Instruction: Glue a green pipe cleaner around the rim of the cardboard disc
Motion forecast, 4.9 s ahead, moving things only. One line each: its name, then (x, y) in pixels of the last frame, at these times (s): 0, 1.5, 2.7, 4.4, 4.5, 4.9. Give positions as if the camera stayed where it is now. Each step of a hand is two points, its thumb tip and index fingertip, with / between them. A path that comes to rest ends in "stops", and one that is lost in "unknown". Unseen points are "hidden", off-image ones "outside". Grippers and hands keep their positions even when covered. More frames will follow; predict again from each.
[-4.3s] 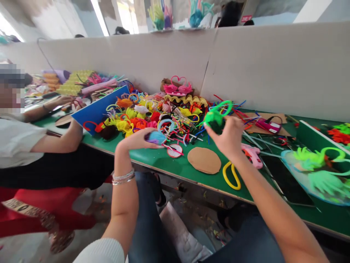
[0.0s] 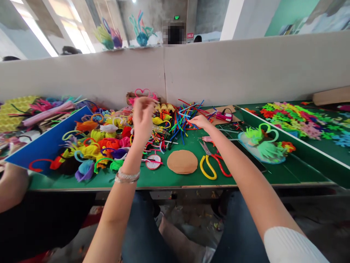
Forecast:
dark blue pipe cleaner: hidden (191, 161) (199, 166) (197, 164) stops
bunch of multicolored pipe cleaners: (184, 119) (184, 119) (186, 115) hidden (194, 113) (182, 116)
right hand: (187, 121)/(190, 124) (213, 161)/(212, 163) (179, 128)/(180, 124) unknown

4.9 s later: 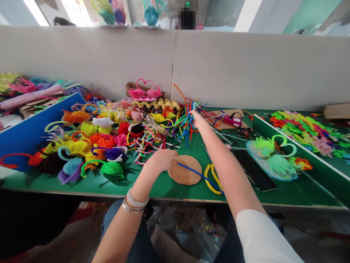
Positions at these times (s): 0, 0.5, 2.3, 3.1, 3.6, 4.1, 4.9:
dark blue pipe cleaner: (202, 176) (203, 177) (196, 173) (210, 182) (208, 181) (207, 180) (209, 183)
bunch of multicolored pipe cleaners: (189, 117) (189, 119) (189, 119) (189, 119) (190, 119) (197, 117) (193, 118)
right hand: (190, 112)/(188, 114) (192, 115)/(192, 117) (191, 211)/(184, 207) (202, 119)/(202, 124) (185, 125)/(189, 122) (203, 119)/(202, 116) (204, 121)/(209, 118)

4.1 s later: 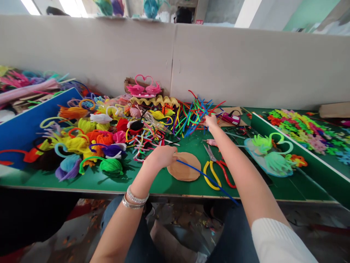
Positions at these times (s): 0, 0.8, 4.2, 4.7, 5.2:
dark blue pipe cleaner: (207, 176) (208, 179) (202, 186) (202, 187) (198, 178)
right hand: (203, 116)/(201, 114) (203, 118)/(208, 115) (181, 121)/(181, 116) (181, 122)/(181, 116) (186, 126)/(184, 122)

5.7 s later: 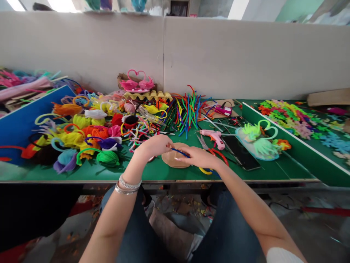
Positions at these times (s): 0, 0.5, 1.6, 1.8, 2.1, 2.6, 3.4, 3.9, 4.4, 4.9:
dark blue pipe cleaner: (186, 154) (182, 141) (203, 139) (204, 139) (206, 138) (209, 151) (180, 113) hidden hidden hidden
left hand: (170, 148)/(173, 149) (156, 141)/(154, 144) (167, 155)/(162, 161) (165, 151)/(163, 156) (169, 156)/(168, 158) (165, 158)/(168, 157) (171, 132)/(173, 130) (170, 136)/(174, 132) (178, 160)/(170, 144) (177, 162)/(168, 146)
right hand: (178, 158)/(171, 147) (207, 147)/(205, 152) (239, 121)/(232, 126) (238, 121)/(232, 123) (247, 119)/(237, 125) (255, 122)/(226, 120) (251, 123)/(231, 108) (246, 123)/(227, 111) (210, 137)/(217, 133) (208, 141)/(219, 134)

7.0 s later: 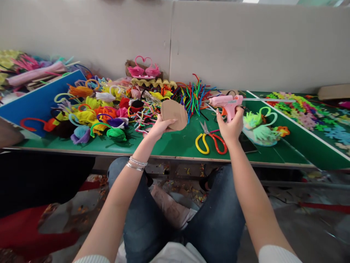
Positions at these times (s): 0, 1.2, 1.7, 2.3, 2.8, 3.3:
cardboard disc: (174, 115) (184, 130) (184, 128) (184, 122) (179, 115) (178, 114)
pink glue gun: (227, 104) (217, 108) (220, 107) (223, 111) (216, 119) (218, 120)
left hand: (177, 120)/(170, 113) (181, 135)/(181, 123) (179, 132)/(179, 124) (177, 118)/(177, 118) (172, 113)/(172, 112) (171, 111)/(171, 112)
right hand: (217, 113)/(231, 106) (208, 118)/(220, 112) (210, 116)/(221, 112) (216, 115)/(224, 116) (210, 118)/(217, 116) (164, 168)/(159, 151)

